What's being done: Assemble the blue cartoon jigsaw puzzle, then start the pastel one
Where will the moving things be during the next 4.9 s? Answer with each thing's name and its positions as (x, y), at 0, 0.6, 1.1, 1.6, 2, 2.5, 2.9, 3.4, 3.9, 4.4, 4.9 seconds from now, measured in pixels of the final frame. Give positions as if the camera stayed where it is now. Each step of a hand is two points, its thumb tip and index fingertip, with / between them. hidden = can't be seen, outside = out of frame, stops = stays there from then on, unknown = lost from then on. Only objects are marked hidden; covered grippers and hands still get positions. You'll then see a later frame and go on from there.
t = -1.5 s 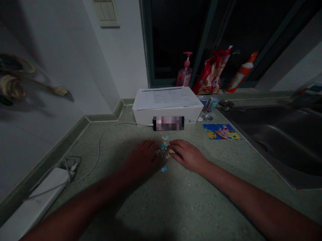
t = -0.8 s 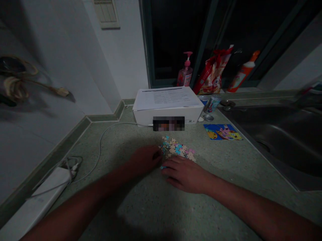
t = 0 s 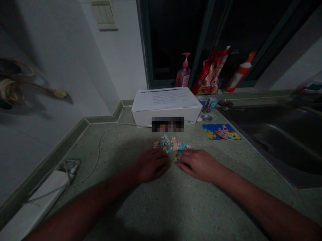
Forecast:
teal puzzle piece: hidden hidden hidden hidden hidden (176, 140) (169, 156) (168, 156) (163, 180) (162, 190) (161, 192)
left hand: (167, 167)/(169, 164) (164, 161)/(166, 160) (164, 162)/(167, 159) (165, 162)/(167, 161) (165, 162)/(168, 160) (163, 160)/(166, 158) (165, 159)/(167, 154) (165, 160)/(166, 155) (154, 146)/(155, 143) (155, 146)/(156, 141) (155, 146)/(156, 144)
right hand: (180, 163)/(182, 165) (177, 160)/(174, 159) (174, 154)/(169, 149) (175, 148)/(170, 143) (176, 146)/(173, 146) (179, 142)/(175, 141) (170, 156)/(168, 153) (170, 159)/(167, 154) (166, 183)/(163, 178) (166, 194)/(159, 191) (165, 196)/(159, 191)

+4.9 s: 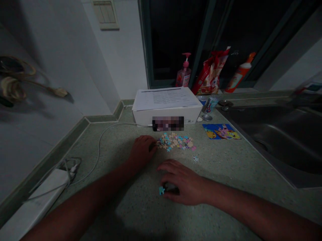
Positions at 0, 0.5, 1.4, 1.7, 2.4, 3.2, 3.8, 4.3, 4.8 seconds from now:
blue and red puzzle piece: (195, 159) (195, 159) (182, 144) (175, 152) (169, 154) (169, 152) (165, 167) (166, 175) (166, 182)
left hand: (155, 146)/(156, 143) (155, 145)/(155, 145) (155, 145)/(157, 144) (154, 144)/(157, 143) (154, 145)/(158, 143) (163, 150)/(165, 149) (156, 146)/(158, 142) stops
right hand: (165, 194)/(159, 189) (164, 200)/(158, 193) (181, 146)/(187, 153) (175, 155)/(178, 159) (172, 156)/(170, 158) (172, 154)/(169, 151) (168, 168)/(166, 166) (170, 176)/(164, 173) (168, 183)/(163, 183)

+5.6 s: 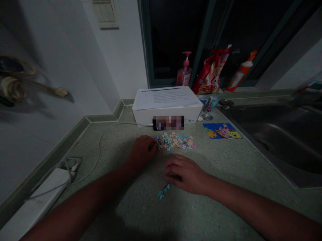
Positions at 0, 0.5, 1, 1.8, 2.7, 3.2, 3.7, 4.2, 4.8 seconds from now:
dark blue and pale puzzle piece: hidden (169, 154) (168, 157) (168, 155) (171, 151) (166, 169) (165, 173) (166, 179) (166, 180)
left hand: (155, 144)/(156, 144) (166, 155)/(167, 156) (167, 157)/(166, 158) (165, 154)/(164, 156) (155, 145)/(157, 141) (155, 146)/(157, 141) (155, 146)/(157, 141) (156, 147)/(157, 145) (155, 145)/(156, 145)
right hand: (167, 177)/(165, 178) (171, 158)/(171, 156) (171, 156)/(171, 159) (170, 159)/(166, 152) (176, 153)/(171, 149) (169, 170)/(165, 169) (168, 174)/(164, 174) (168, 179)/(165, 178) (167, 175)/(165, 175)

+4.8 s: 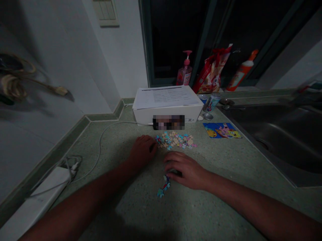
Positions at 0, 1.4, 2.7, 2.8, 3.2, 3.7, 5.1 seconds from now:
red and pale blue puzzle piece: hidden (168, 155) (167, 152) (167, 153) (168, 153) (168, 163) (165, 175)
left hand: (155, 145)/(156, 145) (166, 159)/(167, 159) (165, 157)/(163, 159) (165, 158)/(163, 160) (164, 154)/(164, 156) (154, 145)/(156, 144) (156, 146)/(157, 148)
right hand: (168, 174)/(165, 174) (171, 157)/(168, 159) (171, 156)/(167, 151) (172, 156)/(166, 152) (172, 157)/(169, 153) (170, 165)/(167, 163) (168, 168)/(165, 170)

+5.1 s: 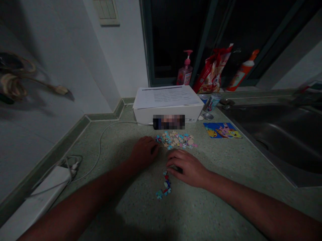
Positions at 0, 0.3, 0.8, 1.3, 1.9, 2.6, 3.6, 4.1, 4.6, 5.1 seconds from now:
yellow puzzle piece: hidden (166, 150) (169, 157) (192, 136) (199, 136) hidden hidden (197, 139) stops
multicolored puzzle piece: hidden hidden hidden hidden hidden hidden (188, 143) (177, 149) (170, 156) (169, 158)
left hand: (156, 146)/(157, 148) (159, 149)/(161, 151) (163, 154)/(163, 157) (160, 150)/(163, 150) (156, 148)/(160, 146) (156, 147)/(159, 146) (157, 148)/(159, 147) (161, 153)/(165, 151) (167, 160)/(170, 159) (166, 157)/(169, 159)
right hand: (169, 168)/(166, 170) (171, 159)/(166, 155) (170, 158)/(167, 156) (193, 138)/(192, 137) (201, 139)/(201, 141) (196, 144)/(196, 145) (190, 144)/(188, 143) (179, 151)/(177, 150) (171, 159)/(170, 158) (172, 158)/(171, 160)

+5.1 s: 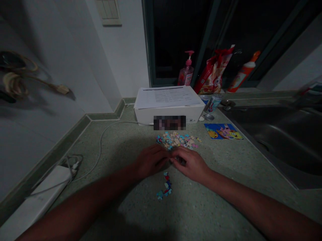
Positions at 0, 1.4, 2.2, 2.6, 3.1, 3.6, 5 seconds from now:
multicolored puzzle piece: (170, 158) (170, 154) (170, 154) (169, 162) (168, 164) (169, 170) (170, 169)
left hand: (167, 158)/(170, 159) (167, 158)/(168, 153) (166, 155)/(166, 149) (154, 145)/(158, 140) (155, 145)/(158, 140) (158, 144)/(159, 140) (156, 144)/(157, 144)
right hand: (173, 159)/(172, 161) (173, 155)/(171, 153) (174, 158)/(171, 154) (172, 163)/(167, 161) (171, 165)/(166, 165) (171, 169)/(167, 170) (171, 164)/(167, 167)

